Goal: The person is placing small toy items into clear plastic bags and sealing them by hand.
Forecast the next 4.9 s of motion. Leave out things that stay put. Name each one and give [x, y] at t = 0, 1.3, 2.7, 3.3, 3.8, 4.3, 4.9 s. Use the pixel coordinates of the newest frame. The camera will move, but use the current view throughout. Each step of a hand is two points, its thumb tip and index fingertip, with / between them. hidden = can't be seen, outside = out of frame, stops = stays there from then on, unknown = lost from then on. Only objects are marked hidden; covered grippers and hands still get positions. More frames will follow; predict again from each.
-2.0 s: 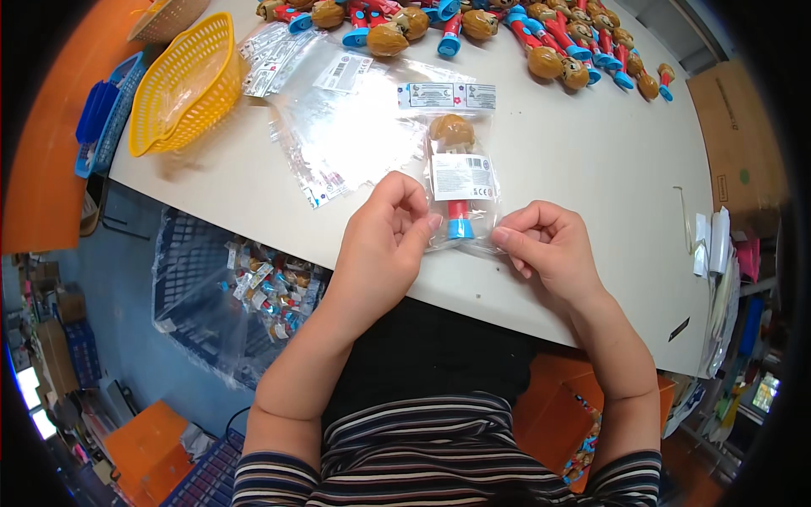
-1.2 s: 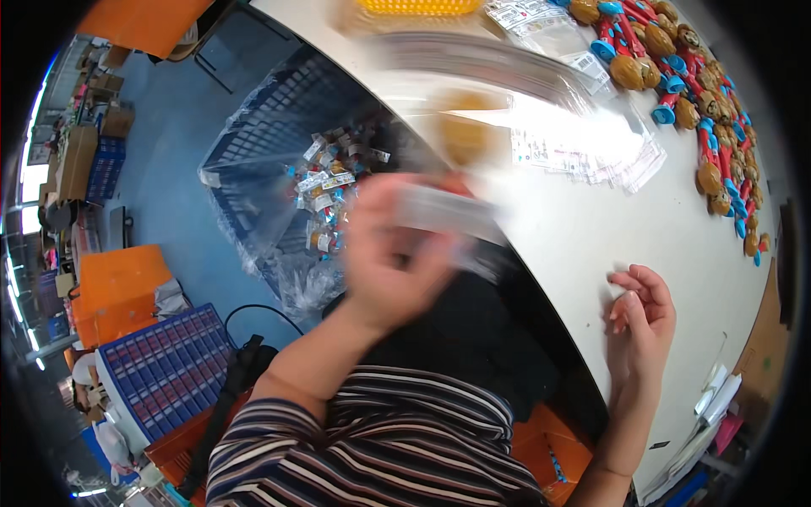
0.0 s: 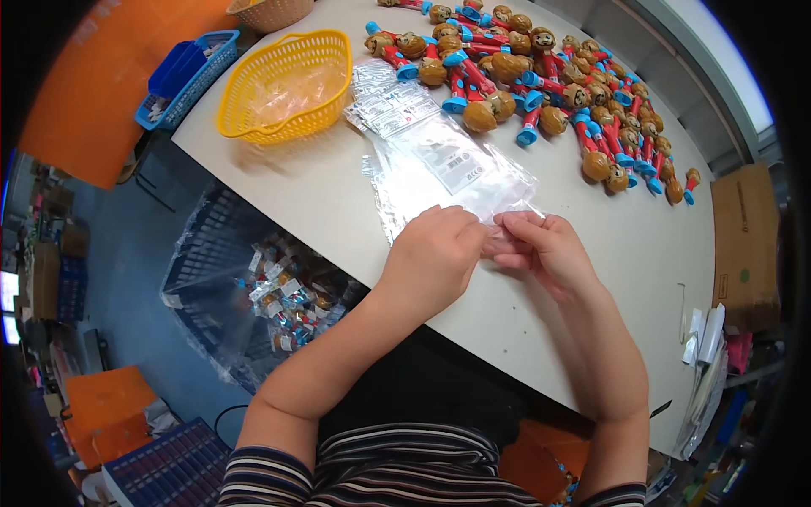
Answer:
red and blue toy figure with brown head: [589, 148] [577, 239] [548, 274] [553, 275] [539, 271] [524, 248] [500, 227]
clear plastic bag with label: [459, 171] [470, 186] [485, 197] [537, 186] [497, 198] [503, 221] [496, 218]
left hand: [480, 246]/[480, 227] [497, 246]/[497, 239] [517, 247]/[513, 242] [550, 259]/[555, 254] [533, 260]/[533, 252] [543, 297]/[543, 289] [521, 303]/[525, 295]
right hand: [515, 206]/[496, 223] [596, 230]/[603, 211] [562, 306]/[568, 279] [554, 294]/[567, 271] [552, 316]/[567, 287] [543, 307]/[567, 286] [517, 285]/[535, 252]

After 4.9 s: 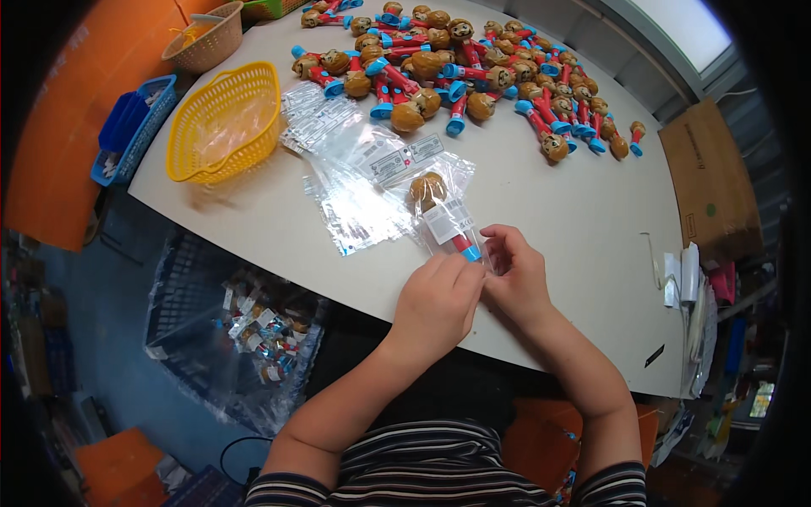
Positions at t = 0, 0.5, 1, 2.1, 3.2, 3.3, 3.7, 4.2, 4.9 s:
thin clear adhesive backing strip: hidden hidden hidden [483, 293] [225, 169] [200, 129] [200, 123] hidden hidden
left hand: [478, 284]/[479, 275] [457, 292]/[462, 280] [477, 306]/[477, 293] [476, 301]/[475, 290] [220, 161]/[232, 166] [198, 119]/[203, 123] [195, 125]/[194, 120] [225, 133]/[220, 116] [426, 294]/[430, 286]
right hand: [473, 268]/[484, 233] [496, 281]/[491, 283] [492, 281]/[485, 284] [490, 275]/[483, 282] [496, 273]/[491, 284] [494, 272]/[489, 284] [493, 271]/[489, 281] [495, 274]/[486, 282] [495, 289]/[496, 284]

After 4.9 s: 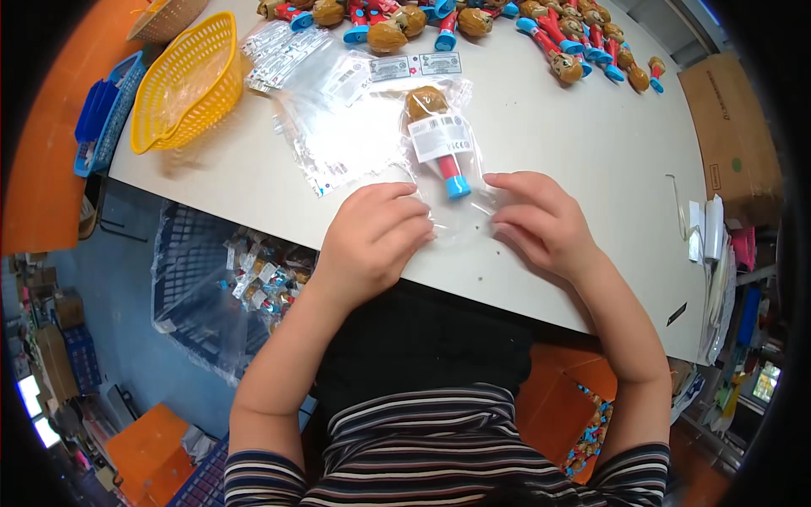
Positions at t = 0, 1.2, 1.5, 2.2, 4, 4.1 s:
red and blue toy figure with brown head: [438, 138] [459, 155] [457, 149] [444, 160] [255, 308] [252, 310]
clear plastic bag with label: [437, 138] [455, 151] [457, 149] [441, 157] [253, 304] [248, 307]
left hand: [422, 233]/[426, 224] [404, 241]/[405, 232] [428, 247]/[431, 239] [413, 239]/[408, 232] [260, 343]/[266, 358] [263, 340]/[267, 353]
right hand: [504, 226]/[505, 220] [503, 223]/[503, 221] [497, 251]/[497, 237] [501, 222]/[504, 232] [305, 341]/[313, 339] [300, 334]/[305, 331]

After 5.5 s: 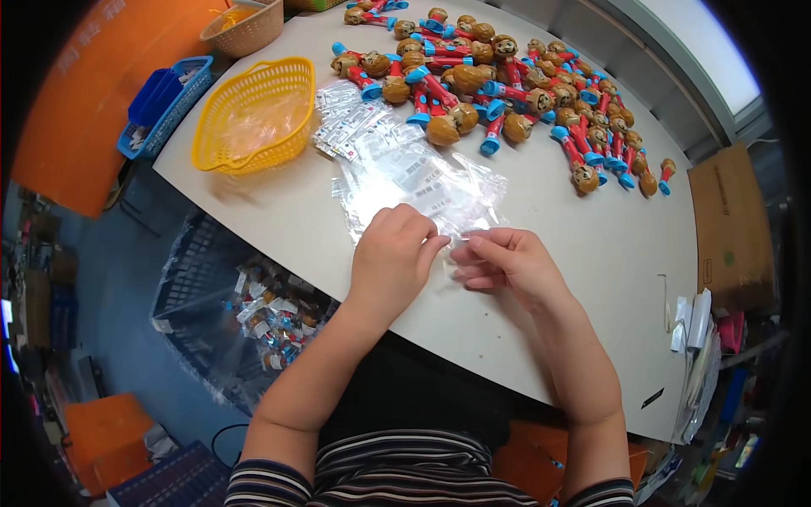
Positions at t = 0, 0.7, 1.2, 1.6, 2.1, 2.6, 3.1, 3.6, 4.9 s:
red and blue toy figure with brown head: [577, 162] [577, 162] [549, 198] [501, 197] [532, 258] [504, 269] [501, 273] [504, 270] [458, 227]
clear plastic bag with label: [421, 190] [423, 205] [436, 212] [437, 210] [439, 204] [440, 190] [458, 190] [461, 211] [458, 230]
left hand: [445, 244]/[435, 239] [428, 251]/[432, 235] [449, 264]/[453, 255] [452, 263]/[452, 254] [467, 251]/[467, 242] [489, 253]/[486, 247] [498, 248]/[495, 246] [505, 275]/[506, 270] [462, 311]/[469, 299]
right hand: [472, 244]/[463, 240] [472, 229]/[481, 232] [557, 178]/[566, 180] [542, 201]/[526, 170] [553, 284]/[541, 269] [519, 305]/[526, 282] [511, 301]/[520, 276] [516, 303]/[525, 273] [500, 296]/[500, 287]

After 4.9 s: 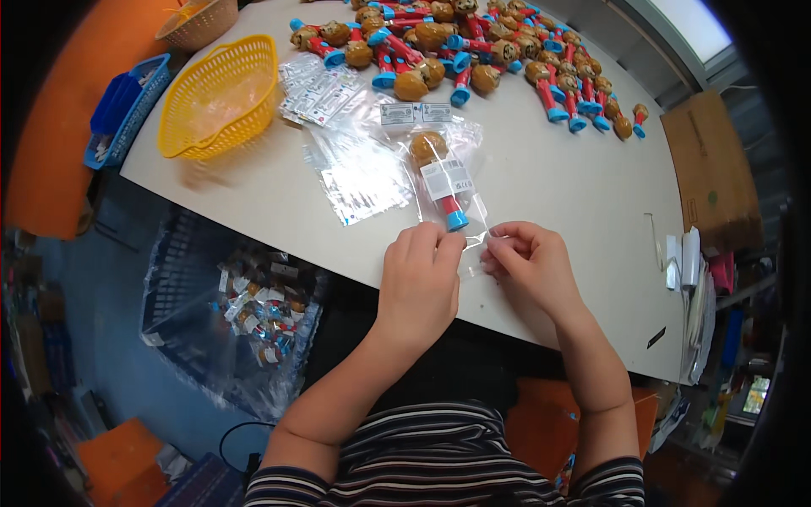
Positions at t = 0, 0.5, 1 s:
left hand: [455, 263]/[461, 248] [487, 271]/[486, 261] [488, 271]/[488, 261]

